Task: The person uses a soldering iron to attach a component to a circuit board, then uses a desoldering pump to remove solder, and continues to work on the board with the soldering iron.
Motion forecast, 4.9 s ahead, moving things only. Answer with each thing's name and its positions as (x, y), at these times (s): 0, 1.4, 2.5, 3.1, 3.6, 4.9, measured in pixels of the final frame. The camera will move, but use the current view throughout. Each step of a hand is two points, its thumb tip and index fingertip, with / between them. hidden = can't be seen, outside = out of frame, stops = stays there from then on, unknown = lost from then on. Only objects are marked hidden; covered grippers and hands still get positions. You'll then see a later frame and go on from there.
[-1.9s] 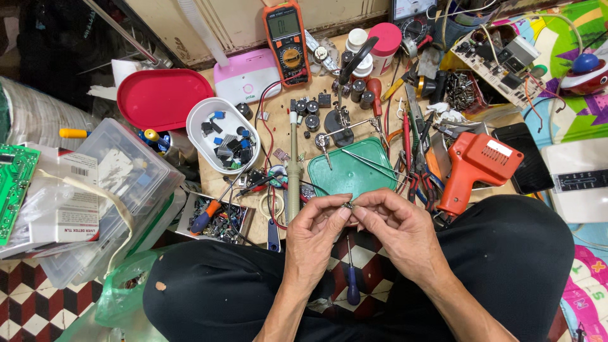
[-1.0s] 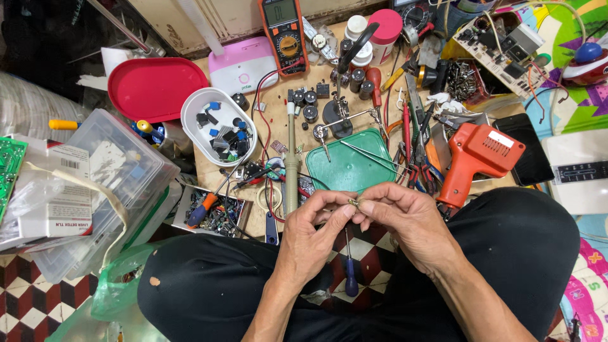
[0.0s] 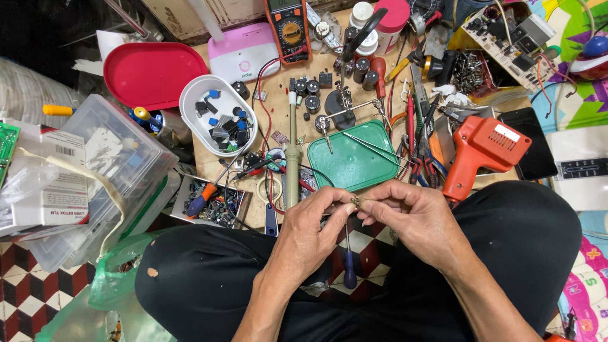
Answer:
small metal component: (355, 199) (357, 200) (355, 198) (355, 192) (353, 187) (350, 189)
left hand: (351, 210)/(351, 203) (356, 207)/(353, 203) (354, 206)/(353, 200) (354, 199)/(355, 194) (351, 197)/(351, 192) (346, 193)/(346, 190)
right hand: (365, 205)/(359, 205) (365, 202)/(361, 205) (365, 201)/(362, 202) (366, 194)/(360, 195) (359, 200)/(355, 187) (359, 199)/(353, 188)

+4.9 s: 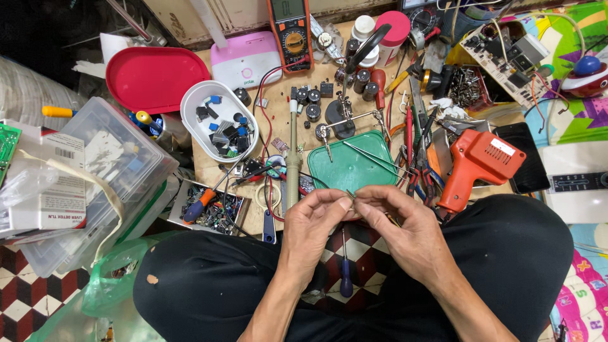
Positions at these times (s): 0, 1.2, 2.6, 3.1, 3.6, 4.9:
small metal component: (352, 199) (353, 201) (375, 186) (419, 167) (439, 157) (362, 187)
beige desoldering pump with white tip: (293, 159) (293, 159) (293, 159) (296, 139) (297, 144) (294, 166)
left hand: (348, 202)/(347, 200) (353, 209)/(354, 201) (293, 179)/(298, 174) (312, 154)/(307, 137) (323, 153)/(320, 145) (352, 187)/(363, 178)
right hand: (361, 210)/(355, 198) (363, 211)/(359, 202) (380, 183)/(374, 186) (434, 179)/(425, 168) (449, 165)/(439, 160) (373, 191)/(371, 190)

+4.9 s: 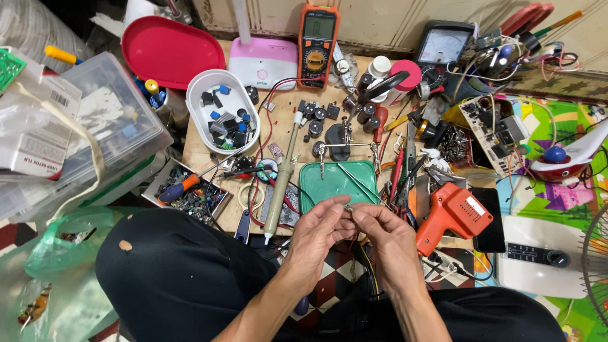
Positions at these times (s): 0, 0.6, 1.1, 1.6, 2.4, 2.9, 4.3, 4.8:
left hand: (340, 206)/(351, 200) (350, 217)/(354, 211) (348, 218)/(351, 213) (348, 217)/(353, 211) (348, 214)/(356, 209) (350, 215)/(353, 209) (350, 216)/(352, 216) (349, 214)/(350, 214)

